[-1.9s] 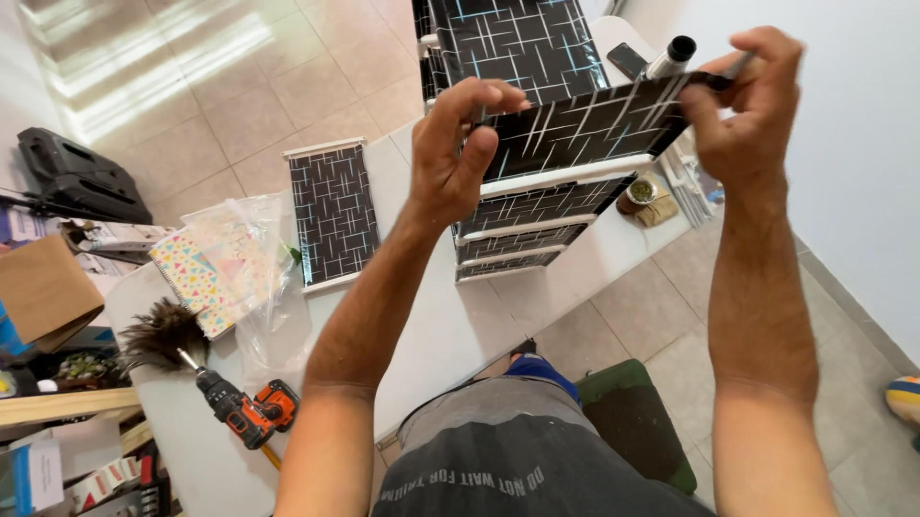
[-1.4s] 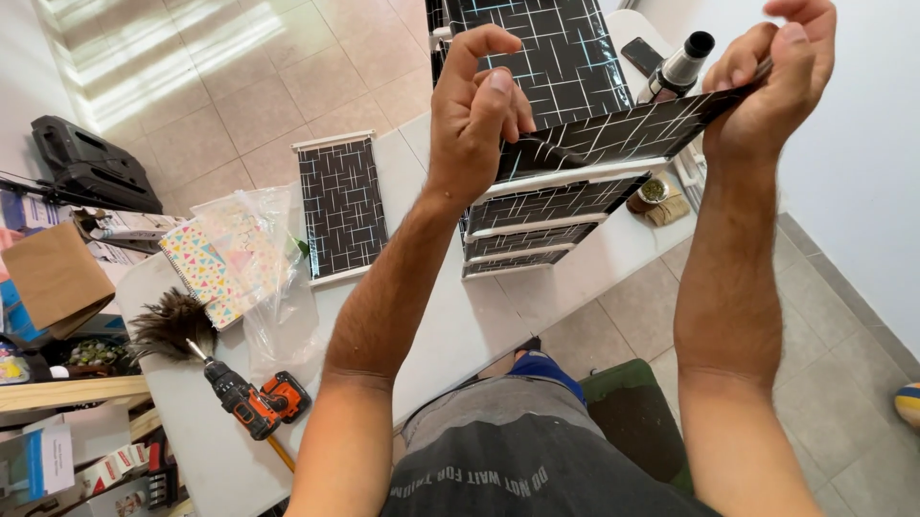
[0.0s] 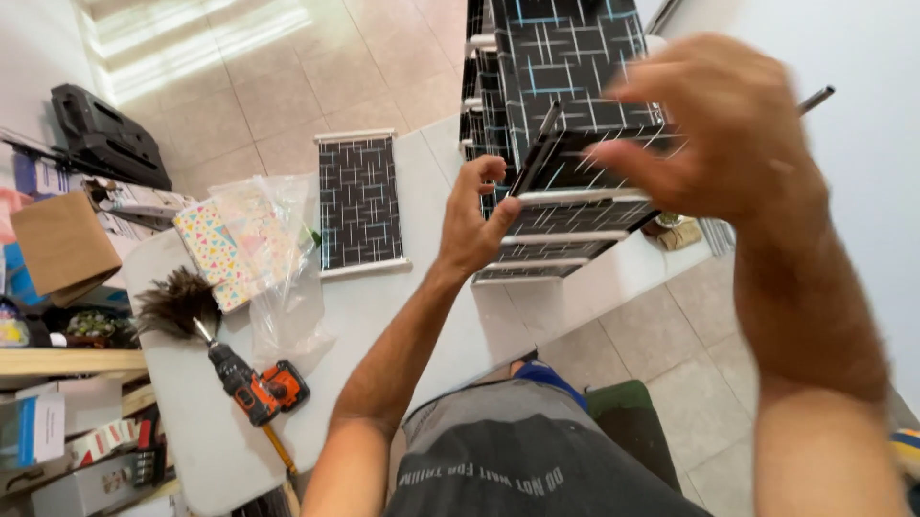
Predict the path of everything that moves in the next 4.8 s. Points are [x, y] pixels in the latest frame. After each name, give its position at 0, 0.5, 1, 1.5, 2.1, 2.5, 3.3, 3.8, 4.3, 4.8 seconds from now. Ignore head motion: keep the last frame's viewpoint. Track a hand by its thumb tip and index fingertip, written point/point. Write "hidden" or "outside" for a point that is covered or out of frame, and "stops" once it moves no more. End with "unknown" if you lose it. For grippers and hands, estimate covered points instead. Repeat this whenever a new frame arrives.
black patterned shoe rack: [553, 165] [537, 179] [533, 180] [536, 191] [566, 161] [517, 155] [544, 150] [541, 146] [546, 140] [546, 140]
black patterned fabric side panel: [589, 161] [589, 161] [589, 161] [589, 161] [589, 161] [525, 144] [401, 33] [410, 10] outside outside
left hand: [515, 202]/[504, 164] [521, 205]/[509, 218] [524, 201]/[509, 216] [522, 199]/[510, 212] [498, 242]/[498, 233] [426, 202]/[423, 197] [413, 183]/[409, 158] [583, 130]/[565, 41] [602, 136]/[591, 41] [464, 320]/[465, 304]
right hand: [585, 163]/[616, 101] [525, 162]/[556, 142] [525, 155]/[555, 142] [522, 156]/[545, 138] [688, 187]/[689, 192] [532, 270]/[569, 234] [642, 163]/[690, 131] [613, 220]/[649, 189] [615, 231]/[652, 204] [584, 345]/[587, 324]

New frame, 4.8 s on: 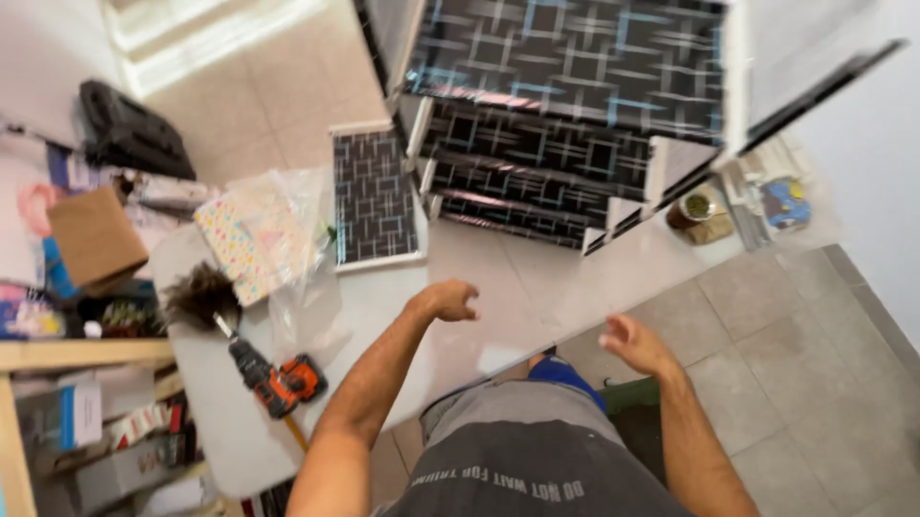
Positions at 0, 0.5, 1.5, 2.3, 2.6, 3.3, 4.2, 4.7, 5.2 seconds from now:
black patterned shelf with white ends: [374, 197] [374, 197] [361, 175] [309, 96] outside outside outside outside outside
left hand: [477, 312]/[479, 295] [431, 210]/[416, 200] [404, 237]/[396, 242] [352, 188]/[341, 188] [208, 159]/[108, 112] outside [659, 198]/[652, 135] outside outside
right hand: [602, 342]/[606, 319] [645, 408]/[648, 402] [665, 425]/[670, 428] [625, 413]/[630, 410] unknown

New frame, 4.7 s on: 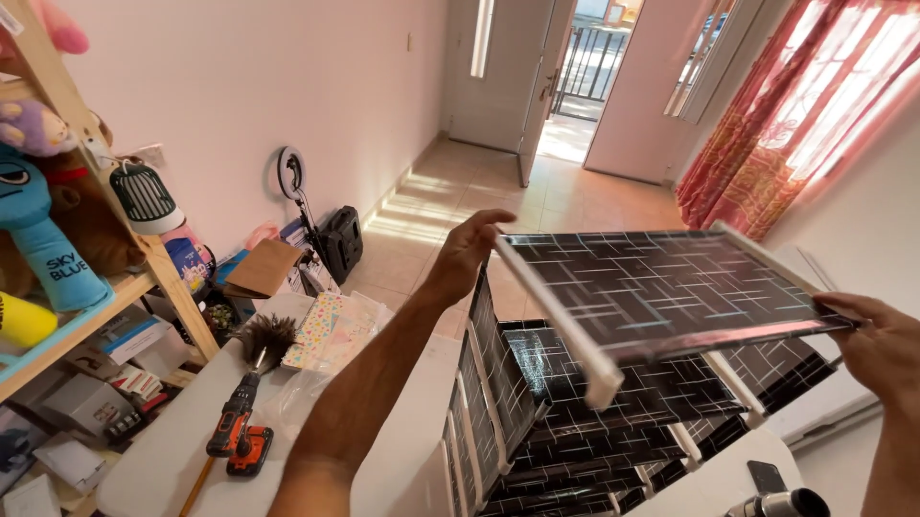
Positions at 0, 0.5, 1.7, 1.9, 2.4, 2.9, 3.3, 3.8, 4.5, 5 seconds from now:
black patterned shelf with white ends: [668, 287] [613, 301] [634, 272] [634, 275] [630, 272] [616, 268] [608, 266] [542, 266] [567, 277] [569, 279]
left hand: [492, 228]/[513, 222] [501, 228]/[513, 237] [502, 241]/[515, 247] [501, 241]/[514, 248] [498, 241]/[510, 250] [496, 242]/[507, 252] [495, 247]/[507, 256] [449, 275]/[457, 261] [519, 390]/[527, 382] [522, 392]/[528, 388]
right hand: [818, 316]/[814, 298] [566, 264]/[571, 222] [510, 220]/[519, 245] [510, 219]/[520, 245] [506, 222]/[519, 247] [492, 223]/[507, 248] [487, 225]/[504, 252] [542, 270]/[557, 291] [566, 350]/[531, 352] [571, 364]/[528, 357]

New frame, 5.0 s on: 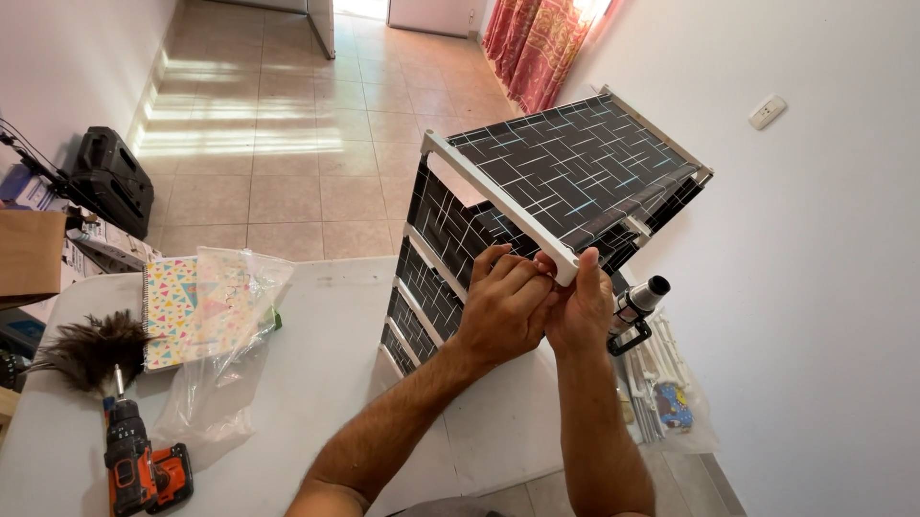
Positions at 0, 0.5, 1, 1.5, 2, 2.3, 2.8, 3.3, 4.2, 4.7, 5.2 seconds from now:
black patterned shelf with white ends: [572, 168] [571, 167] [564, 162] [564, 167] [560, 164] [560, 164] [549, 169] [544, 164] [550, 164] stops
right hand: [598, 252]/[544, 258] [582, 251]/[537, 269] [582, 250]/[545, 273] [578, 251]/[544, 271] [577, 253]/[546, 271] [589, 240]/[540, 268] [571, 236]/[499, 234] [567, 241]/[502, 240] [575, 249]/[503, 232] [578, 245]/[501, 233] [587, 243]/[515, 227]

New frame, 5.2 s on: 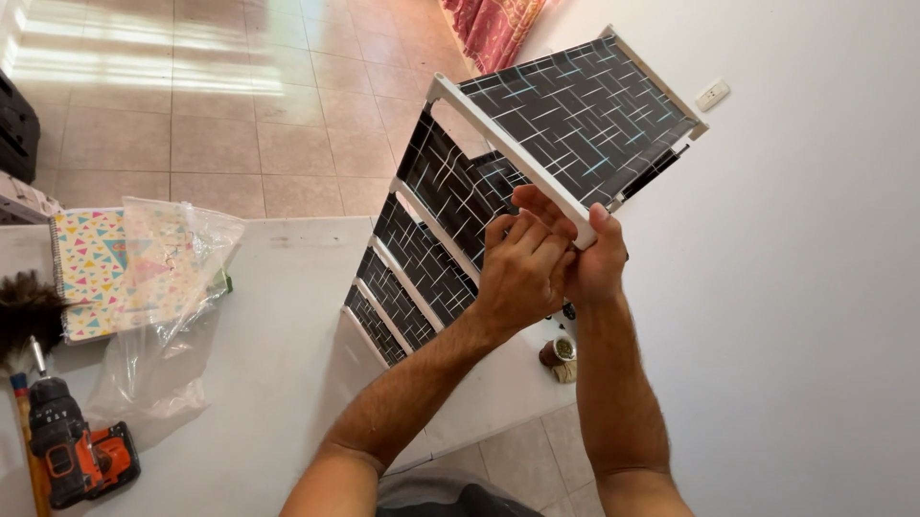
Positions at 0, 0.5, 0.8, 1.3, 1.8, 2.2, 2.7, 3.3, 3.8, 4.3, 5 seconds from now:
black patterned shelf with white ends: [575, 119] [572, 118] [572, 121] [568, 122] [570, 123] [569, 127] [567, 104] [554, 82] [550, 79] [573, 95] [575, 116]
left hand: [578, 246]/[567, 244] [580, 250]/[568, 248] [583, 247]/[569, 247] [584, 244]/[571, 250] [588, 247]/[573, 245] [594, 246]/[574, 242] [593, 232]/[579, 230] [572, 219]/[561, 216] [572, 217]/[560, 213] [582, 219]/[563, 203] outside/[827, 497]
right hand: [608, 206]/[525, 186] [634, 197]/[514, 189] [627, 197]/[516, 188] [603, 210]/[509, 198] [597, 207]/[513, 198] [587, 206]/[581, 259] [603, 221]/[578, 199] [595, 221]/[549, 194] [595, 218]/[552, 195] [576, 239]/[555, 200] [628, 244]/[639, 186]

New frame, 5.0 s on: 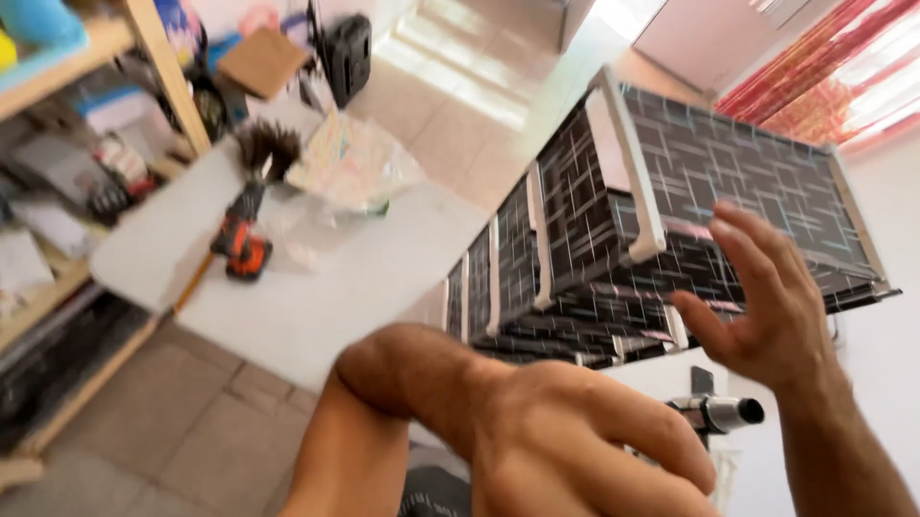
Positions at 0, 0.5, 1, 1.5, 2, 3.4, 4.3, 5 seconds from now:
black patterned shoe rack: [589, 266] [589, 266] [602, 305] [602, 302] [607, 291] [616, 263] stops
black patterned shelf with white ends: [733, 194] [733, 194] [755, 205] [755, 210] [751, 203] [751, 190] [764, 176] [761, 179]
black patterned fabric side panel: [578, 201] [578, 201] [625, 273] [624, 280] [624, 270] [672, 319] stops
left hand: outside [591, 26]/[588, 71] [640, 123]/[617, 206] [641, 157]/[639, 196] [633, 150]/[635, 179] [588, 192]/[598, 199] [710, 342]/[702, 332] [640, 286]/[654, 282]
right hand: [678, 293]/[715, 225] [574, 267]/[610, 257] [790, 382]/[720, 325] [794, 358]/[720, 337] [774, 348]/[734, 354] [632, 198]/[623, 145] [757, 365]/[771, 321] [723, 367]/[785, 349]

